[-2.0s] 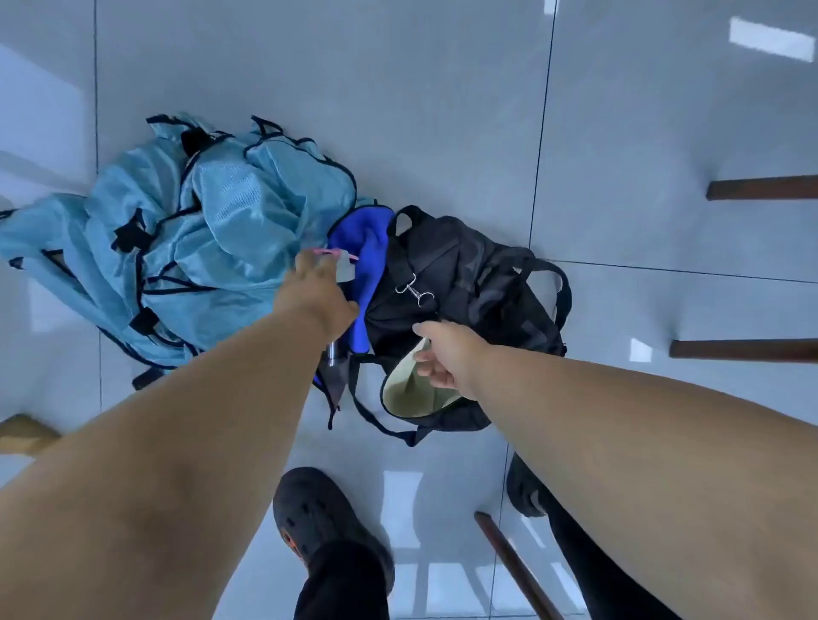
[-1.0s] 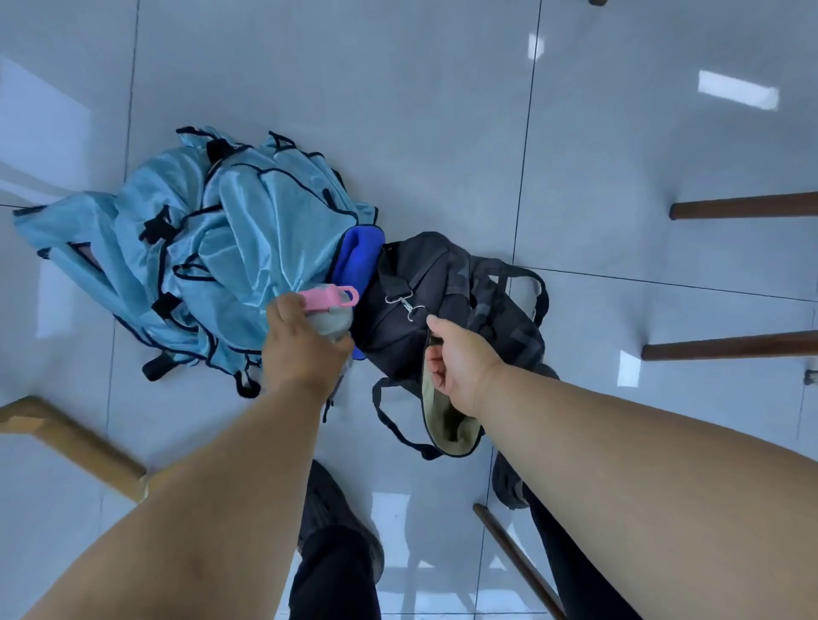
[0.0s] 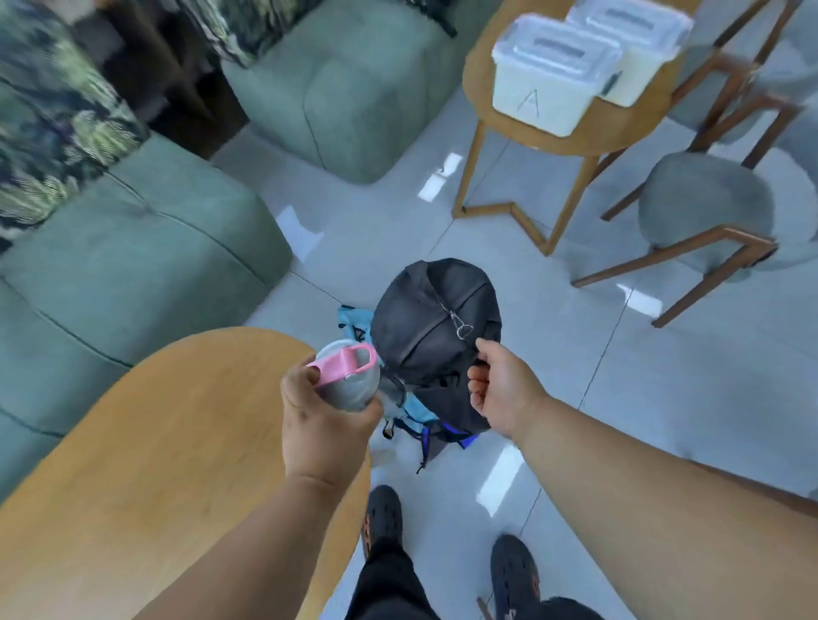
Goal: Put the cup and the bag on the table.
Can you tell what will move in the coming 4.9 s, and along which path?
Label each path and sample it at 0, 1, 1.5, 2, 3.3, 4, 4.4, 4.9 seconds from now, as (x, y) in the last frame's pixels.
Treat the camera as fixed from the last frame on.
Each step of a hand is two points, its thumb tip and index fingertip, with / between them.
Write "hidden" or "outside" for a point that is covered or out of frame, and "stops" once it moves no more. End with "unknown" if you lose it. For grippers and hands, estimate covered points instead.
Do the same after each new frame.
shaker cup with pink cap: (355, 380) outside outside outside outside outside stops
black duffel bag: (437, 339) outside hidden outside outside outside outside outside
left hand: (375, 399)/(320, 374) outside outside outside outside outside outside outside
right hand: (474, 343)/(474, 359) outside outside outside outside outside outside outside

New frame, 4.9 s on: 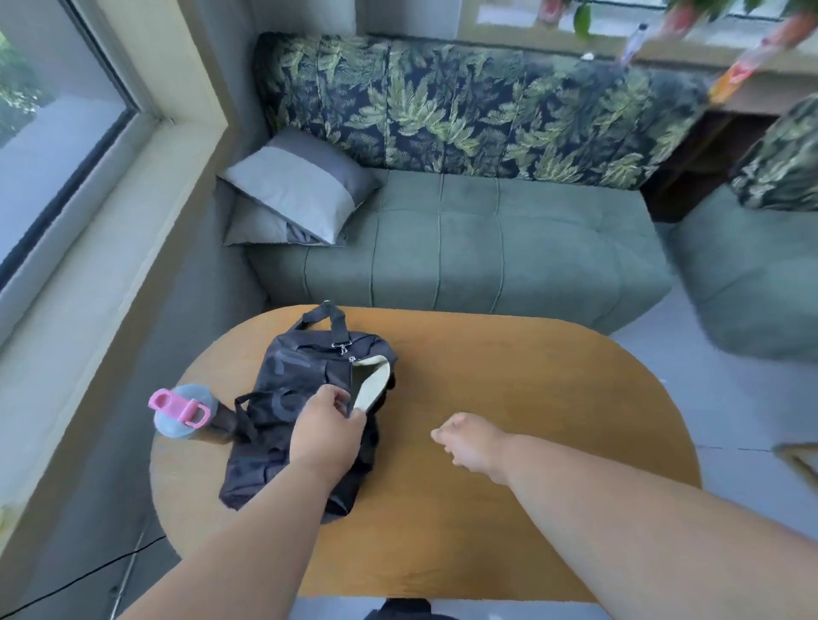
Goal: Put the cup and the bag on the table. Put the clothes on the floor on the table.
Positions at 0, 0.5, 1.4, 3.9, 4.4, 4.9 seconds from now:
black duffel bag: (307, 412) (360, 416) stops
bundle of light blue vests: (696, 519) (696, 519) (696, 519) (794, 503) (771, 395) (590, 408)
blue and gray towel: hidden (594, 581) (594, 581) hidden (783, 468) (636, 413)
left hand: (356, 410)/(348, 398) (655, 492)/(633, 472) outside/(780, 554) outside unknown
right hand: (434, 432)/(442, 444) (774, 557)/(790, 574) outside outside outside (675, 421)/(647, 389)

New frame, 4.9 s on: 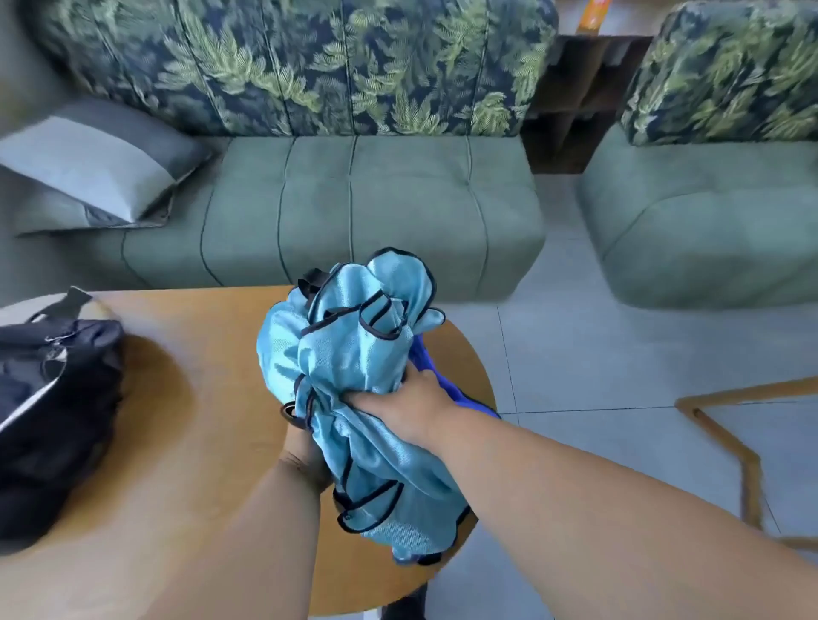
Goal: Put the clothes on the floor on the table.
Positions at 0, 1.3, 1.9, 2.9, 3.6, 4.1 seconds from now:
bundle of light blue vests: (358, 384) (314, 387) (309, 383) (310, 376) stops
blue and gray towel: (447, 384) (336, 323) (337, 284) (400, 336) (442, 394) (438, 400)
left hand: (316, 411)/(340, 411) (241, 410)/(267, 409) (210, 463)/(240, 464) (203, 465)/(213, 474) (239, 441)/(243, 450) (231, 455)/(234, 458)
right hand: (334, 395)/(373, 355) (319, 322)/(326, 336) (328, 303)/(342, 323) (426, 361)/(429, 380) (415, 473)/(416, 482) (402, 486)/(403, 492)

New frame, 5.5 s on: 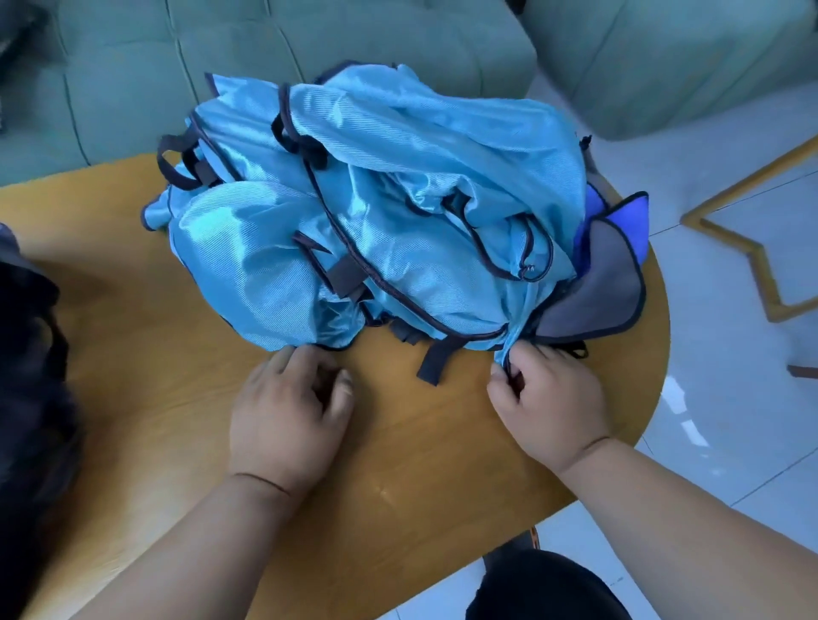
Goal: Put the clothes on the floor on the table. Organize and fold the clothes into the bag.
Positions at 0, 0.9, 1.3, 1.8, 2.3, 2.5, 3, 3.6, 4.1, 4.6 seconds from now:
light blue vest with black trim: hidden hidden hidden hidden hidden hidden hidden (465, 186) (394, 389) (329, 476)
left hand: (345, 376)/(331, 380) (325, 472)/(314, 445) (328, 456)/(314, 433) (327, 479)/(312, 454) (332, 474)/(313, 450) (326, 476)/(307, 452) (306, 454)/(279, 432) (303, 446)/(284, 437) (281, 463)/(280, 457) (195, 523)/(218, 515)
right hand: (500, 368)/(522, 385) (489, 419)/(496, 423) (491, 416)/(496, 392) (488, 416)/(494, 401) (489, 416)/(495, 397) (487, 420)/(494, 398) (518, 342)/(530, 307) (511, 226)/(503, 221) (367, 503)/(384, 526) (336, 589)/(338, 566)

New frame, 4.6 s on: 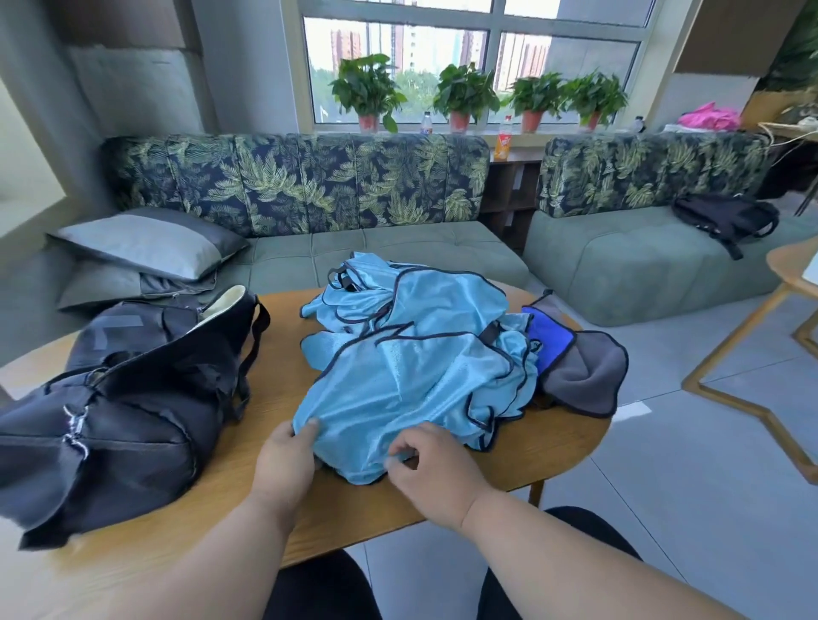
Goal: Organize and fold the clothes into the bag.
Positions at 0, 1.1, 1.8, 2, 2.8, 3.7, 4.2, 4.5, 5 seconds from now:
light blue vest with black trim: (390, 396) (377, 384) (352, 399) (357, 399) (357, 400) (390, 393) (341, 407) (350, 400) (362, 395)
left hand: (316, 418)/(325, 424) (400, 434)/(363, 383) (295, 357)/(321, 336) (306, 352)/(329, 339) (333, 362)/(318, 345) (320, 405)/(333, 413) (328, 332)/(333, 323) (330, 321)/(334, 311) (322, 328)/(309, 347)
right hand: (387, 458)/(388, 455) (377, 320)/(373, 331) (386, 423)/(386, 383) (378, 437)/(381, 407) (399, 360)/(405, 380) (448, 313)/(428, 319) (351, 437)/(345, 400) (356, 413)/(365, 364) (365, 294)/(378, 327)

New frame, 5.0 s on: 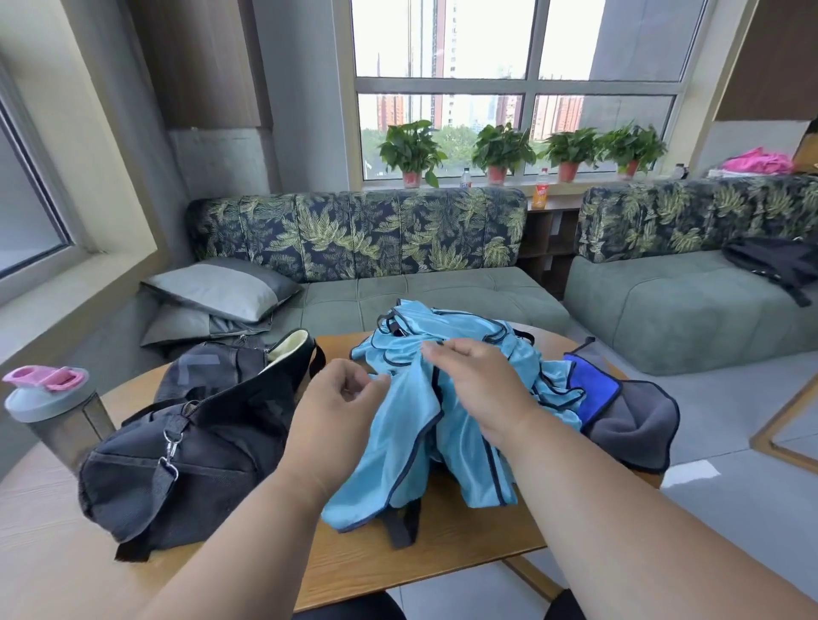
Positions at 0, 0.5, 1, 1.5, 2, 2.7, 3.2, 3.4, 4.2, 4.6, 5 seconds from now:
light blue vest with black trim: (415, 435) (421, 392) (411, 395) (417, 431) (420, 436) (417, 399) (421, 319) (412, 289) (391, 240) (369, 256) (366, 307)
left hand: (382, 372)/(370, 389) (390, 349)/(375, 342) (350, 303)/(369, 310) (376, 328)/(401, 334) (381, 351)/(378, 363) (353, 265)/(358, 249) (248, 73)/(177, 8) (196, 31)/outside outside outside outside
right hand: (420, 343)/(429, 372) (393, 264)/(402, 297) (438, 261)/(428, 262) (416, 355)/(407, 364) (443, 336)/(437, 342) (474, 319)/(455, 282) (581, 116)/(594, 69) (630, 66)/(646, 23) outside outside outside

